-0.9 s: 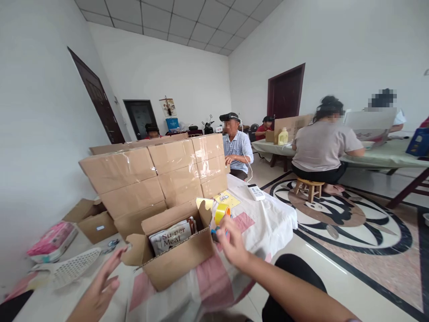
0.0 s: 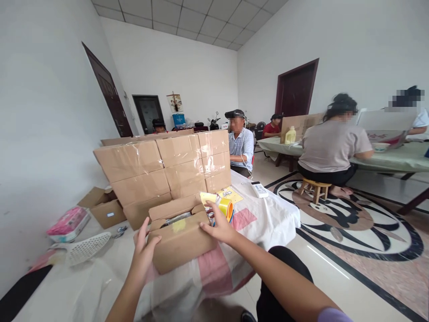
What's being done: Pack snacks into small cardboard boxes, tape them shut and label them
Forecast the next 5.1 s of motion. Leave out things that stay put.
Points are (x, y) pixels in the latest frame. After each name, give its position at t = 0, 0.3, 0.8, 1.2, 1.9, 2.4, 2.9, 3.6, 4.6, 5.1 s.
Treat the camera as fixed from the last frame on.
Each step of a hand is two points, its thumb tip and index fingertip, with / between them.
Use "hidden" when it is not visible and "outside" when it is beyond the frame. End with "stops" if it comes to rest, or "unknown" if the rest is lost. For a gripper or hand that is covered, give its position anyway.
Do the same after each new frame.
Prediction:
small cardboard box with yellow tape patch: (180, 238) (181, 238) (180, 237) (183, 237) (182, 237) (185, 234) (188, 234) (177, 237) stops
orange and blue tape dispenser with yellow roll: (225, 210) (225, 210) (225, 210) (225, 210) (221, 213) (229, 216) (232, 226) (227, 235) (237, 219) (246, 206)
strip of clear tape: hidden hidden hidden hidden hidden hidden hidden hidden (233, 260) (209, 250)
left hand: (158, 232)/(148, 219) (158, 234)/(148, 219) (169, 236)/(168, 225) (174, 227)/(171, 231) (172, 234)/(171, 230) (185, 233)/(178, 227) (186, 236)/(182, 224) (224, 251)/(225, 256) (233, 261)/(234, 269) (205, 245)/(206, 249)
right hand: (201, 225)/(205, 202) (196, 216)/(201, 194) (200, 207)/(196, 204) (231, 208)/(233, 206) (216, 210)/(218, 209) (227, 210)/(229, 208) (229, 214)/(226, 209) (230, 227)/(217, 228) (244, 203)/(235, 211) (254, 191)/(247, 196)

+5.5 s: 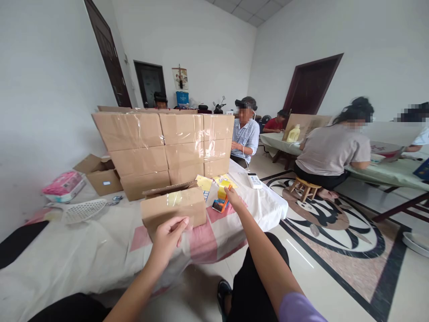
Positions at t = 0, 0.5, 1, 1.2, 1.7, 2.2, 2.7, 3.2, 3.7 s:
strip of clear tape: (189, 228) (195, 224) (222, 195) (208, 193) (187, 194) (186, 193) (188, 191) (187, 191) (184, 193)
left hand: (188, 218)/(189, 219) (190, 226)/(192, 224) (179, 203)/(180, 194) (174, 195)/(174, 183) (180, 210)/(177, 201) (182, 213)/(184, 197) (181, 210)/(179, 198) (181, 211)/(180, 198) (181, 211)/(180, 191)
right hand: (223, 183)/(224, 189) (190, 226)/(192, 224) (230, 196)/(229, 204) (218, 192)/(221, 200) (187, 190)/(192, 194) (188, 194)/(192, 192) (187, 189)/(192, 194) (192, 183)/(194, 189) (186, 190)/(190, 195)

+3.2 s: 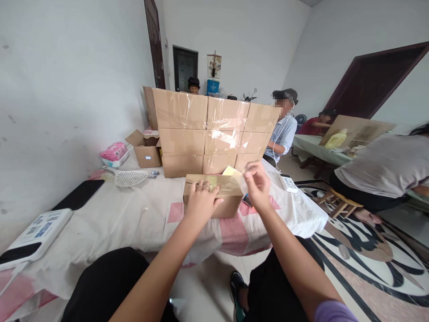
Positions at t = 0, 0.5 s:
strip of clear tape: (239, 180) (223, 181)
right hand: (245, 173)/(246, 180) (225, 178)/(228, 184)

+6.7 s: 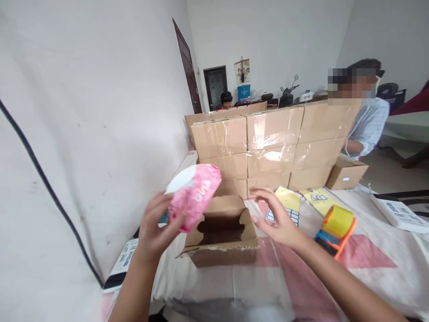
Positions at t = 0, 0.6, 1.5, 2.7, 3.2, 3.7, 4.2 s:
pink wipes pack: (193, 194) (199, 229) (197, 231) (217, 221) stops
small cardboard box with tape-covered flaps: (221, 233) (221, 233) (214, 241) (218, 233) (217, 247) (218, 237) (219, 232)
left hand: (182, 212)/(171, 205) (194, 234)/(188, 208) (181, 224)/(176, 237) (178, 235)/(196, 218) (183, 255)/(190, 257) (172, 242)/(186, 260) (192, 228)/(189, 217)
right hand: (252, 216)/(250, 195) (221, 237)/(205, 193) (212, 240)/(207, 215) (267, 246)/(250, 223) (267, 258)/(251, 235) (259, 268)/(250, 251) (257, 245)/(252, 235)

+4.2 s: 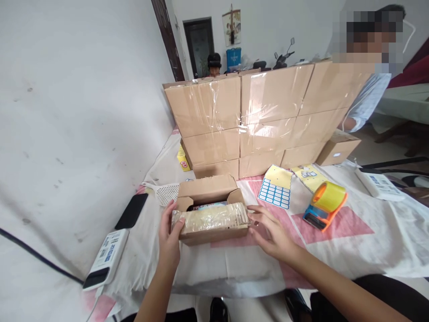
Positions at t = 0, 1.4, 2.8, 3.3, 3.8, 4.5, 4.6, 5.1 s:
orange and blue tape dispenser with yellow roll: (324, 206) (326, 206) (323, 210) (294, 224) (301, 216) (294, 212) (294, 213) (292, 202)
small cardboard box with tape-covered flaps: (211, 217) (211, 220) (221, 220) (209, 224) stops
left hand: (180, 217)/(176, 205) (201, 230)/(201, 220) (217, 218)/(220, 213) (290, 245)/(286, 241) (303, 231)/(291, 229) (318, 229)/(307, 233) (318, 229)/(307, 235) (299, 217)/(295, 223)
right hand: (252, 229)/(247, 219) (322, 189)/(321, 178) (325, 192)/(335, 182) (305, 216)/(307, 179) (324, 201)/(327, 175) (300, 196)/(315, 178) (298, 197)/(300, 189) (294, 197)/(302, 203)

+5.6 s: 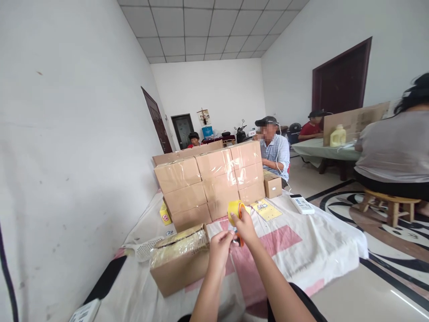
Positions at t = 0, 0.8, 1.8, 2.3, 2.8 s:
orange and blue tape dispenser with yellow roll: (236, 220) (237, 228) (238, 229) (267, 225) (262, 224)
strip of clear tape: hidden (241, 267) (241, 265) (220, 265) (219, 264)
left hand: (235, 228)/(236, 236) (244, 264)/(242, 277) (246, 261)/(244, 270) (216, 255)/(216, 265) (214, 254)/(213, 258)
right hand: (232, 212)/(237, 215) (233, 211)/(236, 214) (235, 207)/(234, 211) (270, 204)/(266, 207) (257, 209)/(262, 209)

